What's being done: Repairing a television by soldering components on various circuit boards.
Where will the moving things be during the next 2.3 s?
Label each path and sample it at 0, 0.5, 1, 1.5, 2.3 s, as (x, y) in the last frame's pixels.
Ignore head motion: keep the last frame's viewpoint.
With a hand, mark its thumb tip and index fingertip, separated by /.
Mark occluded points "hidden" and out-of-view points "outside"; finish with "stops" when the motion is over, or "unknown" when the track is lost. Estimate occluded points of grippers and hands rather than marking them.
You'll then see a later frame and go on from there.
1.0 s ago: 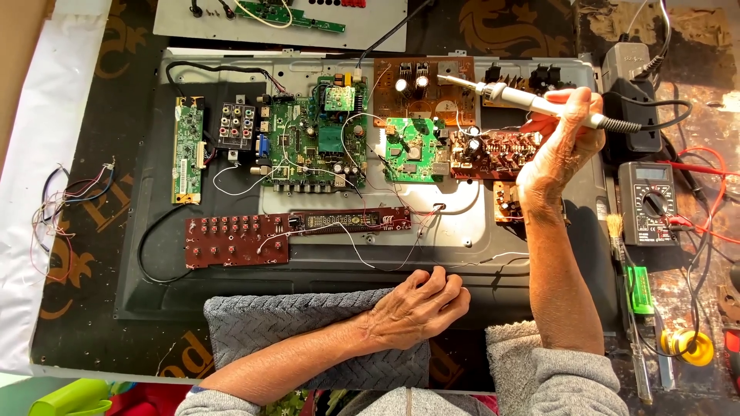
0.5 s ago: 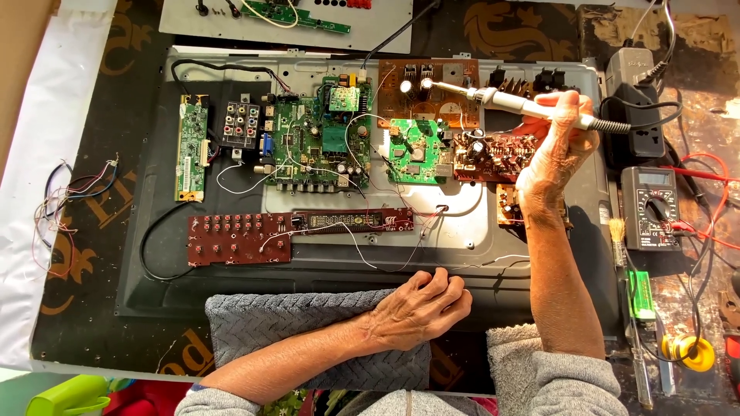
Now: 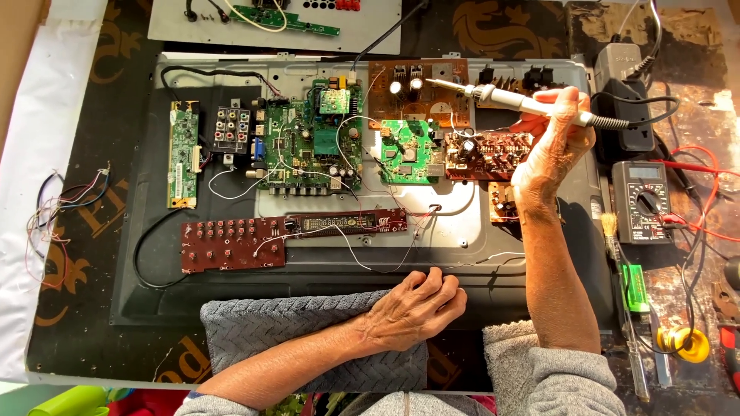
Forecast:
white soldering iron: (520, 102) (540, 104) stops
right hand: (573, 93)/(540, 101) (593, 83)/(560, 101) stops

